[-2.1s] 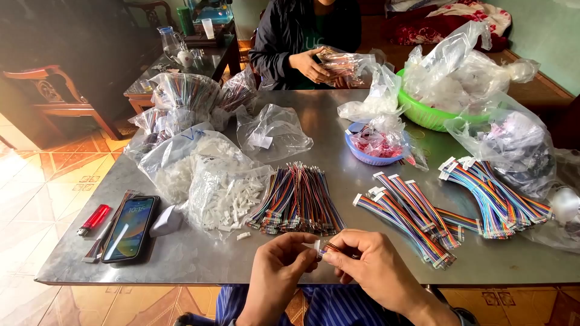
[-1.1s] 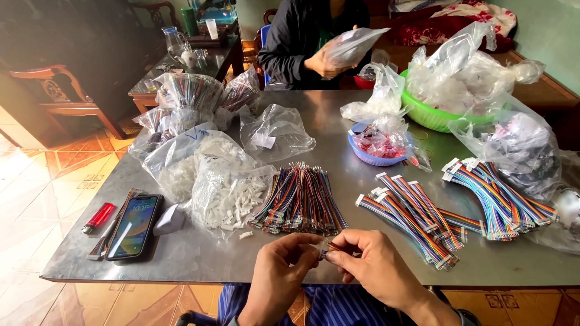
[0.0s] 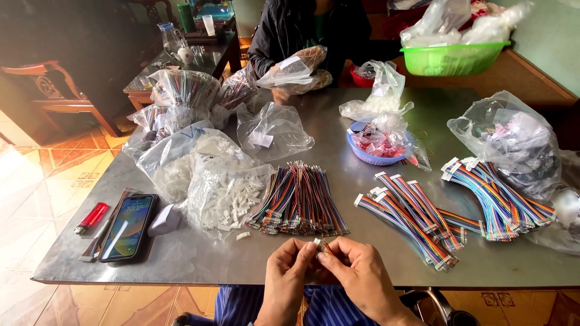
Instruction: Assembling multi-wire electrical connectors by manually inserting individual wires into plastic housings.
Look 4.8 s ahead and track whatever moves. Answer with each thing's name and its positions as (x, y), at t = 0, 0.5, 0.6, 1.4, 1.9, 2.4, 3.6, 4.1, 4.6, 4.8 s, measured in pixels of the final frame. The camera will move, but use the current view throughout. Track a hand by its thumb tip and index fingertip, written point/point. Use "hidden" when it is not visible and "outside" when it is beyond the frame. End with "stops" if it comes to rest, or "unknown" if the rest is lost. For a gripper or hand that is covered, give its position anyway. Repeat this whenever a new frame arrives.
multicolored ribbon cable with white connector: (323, 250) (324, 252) (324, 252) (348, 257) (332, 243) (338, 266) (329, 298) (338, 287) stops
left hand: (313, 244)/(314, 259) (314, 242)/(310, 258) (314, 241)/(310, 259) (355, 303)/(351, 305) (337, 281)/(331, 289) (336, 301)/(332, 299) (316, 262)/(315, 263) (311, 260)/(313, 251) stops
right hand: (319, 254)/(320, 264) (318, 259)/(319, 271) (319, 257)/(321, 269) (353, 229)/(338, 230) (333, 276)/(330, 270) (344, 258)/(345, 259) (322, 271)/(325, 281) (332, 260)/(332, 271) stops

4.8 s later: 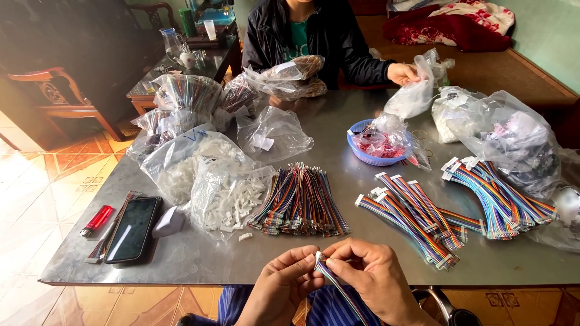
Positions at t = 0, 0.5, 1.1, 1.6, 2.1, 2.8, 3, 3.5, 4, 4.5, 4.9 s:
multicolored ribbon cable with white connector: (340, 288) (344, 287) (344, 285) (340, 272) (337, 268) (330, 262) (326, 261) (322, 266) (397, 220) hidden hidden
left hand: (313, 259)/(317, 251) (319, 262)/(319, 251) (320, 261)/(321, 250) (321, 260)/(320, 250) (319, 257)/(319, 247) (321, 258)/(322, 248) (314, 250)/(322, 247) (315, 250)/(315, 262) (302, 238)/(299, 226) (332, 266)/(318, 220) (310, 260)/(290, 218)
right hand: (329, 261)/(329, 270) (333, 260)/(337, 273) (333, 261)/(335, 268) (331, 258)/(333, 266) (328, 259)/(333, 270) (329, 259)/(330, 268) (327, 259)/(327, 268) (322, 258)/(325, 269) (373, 209)/(381, 220) (343, 229)/(349, 221) (361, 218)/(356, 204)

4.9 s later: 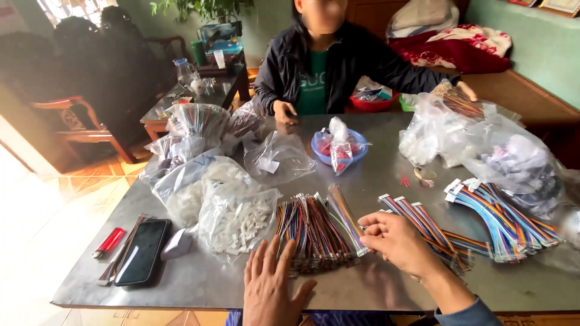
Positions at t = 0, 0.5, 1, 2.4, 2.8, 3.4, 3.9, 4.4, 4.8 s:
multicolored ribbon cable: (347, 220) (344, 214) (328, 235) (350, 282) (338, 291) (339, 292) (340, 303) (327, 279) (341, 271)
small white plastic connector housing: (248, 263) (248, 263) (248, 263) (248, 263) (248, 263) (248, 263) (248, 263) (248, 263) (272, 268)
left hand: (313, 282)/(292, 240) (332, 264)/(318, 234) (326, 273)/(315, 247) unknown
right hand: (362, 240)/(357, 226) (343, 242)/(347, 239) (326, 265)/(327, 270) (339, 261)/(345, 266) (320, 284)/(327, 290) (317, 298)/(334, 306) (320, 303)/(344, 305) (317, 288)/(328, 299) (336, 271)/(349, 285)

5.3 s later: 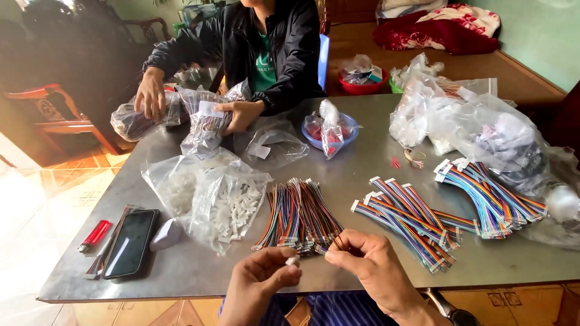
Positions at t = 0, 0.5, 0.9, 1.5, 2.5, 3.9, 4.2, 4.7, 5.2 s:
multicolored ribbon cable: (333, 247) (322, 252) (320, 253) (320, 252) (323, 252) (316, 249) stops
small white plastic connector housing: (293, 261) (305, 249) (307, 251) (303, 253) (310, 246) (306, 244) (305, 240) (309, 245) (296, 244)
left hand: (294, 270)/(293, 258) (303, 254)/(305, 241) (303, 254)/(310, 241) (301, 253)/(299, 246) (311, 253)/(308, 261) (306, 250)/(304, 259) (306, 253)/(309, 252) (307, 254)/(309, 252) (300, 250)/(294, 232)
right hand: (327, 254)/(338, 269) (321, 260)/(325, 271) (316, 261)/(318, 271) (319, 260)/(319, 269) (320, 262)/(324, 271) (311, 255)/(312, 264) (315, 251)/(315, 262) (315, 251)/(315, 263) (319, 247)/(319, 259)

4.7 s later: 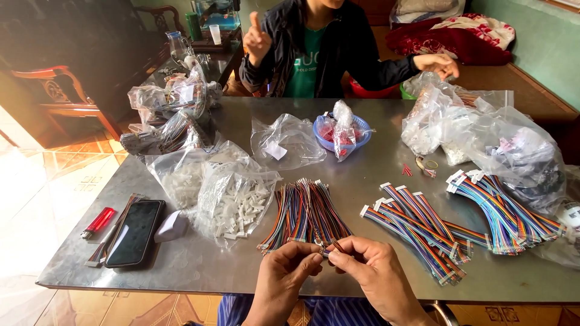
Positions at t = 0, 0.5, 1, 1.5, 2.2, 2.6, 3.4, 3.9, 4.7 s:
small white plastic connector housing: (322, 247) (309, 245) (315, 250) (317, 250) stops
left hand: (319, 257)/(321, 254) (313, 252)/(307, 233) (312, 248)/(317, 240) (314, 250)/(319, 242) (317, 259)/(322, 244) stops
right hand: (330, 254)/(328, 266) (333, 250)/(333, 263) (326, 256)/(325, 269) (327, 259)/(324, 267) (328, 260)/(335, 274) (331, 260)/(338, 274) (329, 258)/(335, 274) (326, 259)/(327, 271) (322, 266)/(329, 272)

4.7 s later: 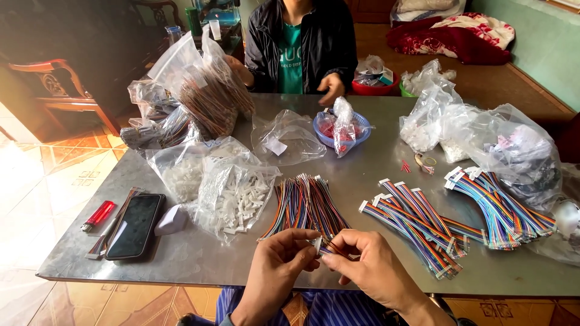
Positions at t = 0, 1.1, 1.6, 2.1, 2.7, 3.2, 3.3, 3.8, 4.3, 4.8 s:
multicolored ribbon cable: (330, 247) (330, 246) (328, 247) (325, 248) (321, 245) (342, 247) (324, 233) (325, 235) (331, 271) (337, 297)
small white plastic connector housing: (318, 245) (319, 243) (317, 245) (318, 242) (318, 240) (337, 198) (314, 184) (322, 182) (324, 223) hidden
left hand: (316, 247)/(321, 237) (314, 247)/(320, 238) (312, 242)/(320, 244) (315, 243)/(315, 257) (313, 246)/(313, 258) (349, 288)/(347, 288) (340, 275)/(338, 276) (337, 276)/(330, 279) (332, 308)/(330, 302) (335, 265)/(322, 264)
right hand: (322, 257)/(328, 263) (323, 252)/(325, 260) (328, 252)/(327, 258) (320, 253)/(324, 265) (318, 254)/(319, 264) (356, 216)/(339, 218) (331, 249)/(327, 250) (325, 266)/(327, 264) (336, 241)/(337, 240) (321, 271)/(340, 281)

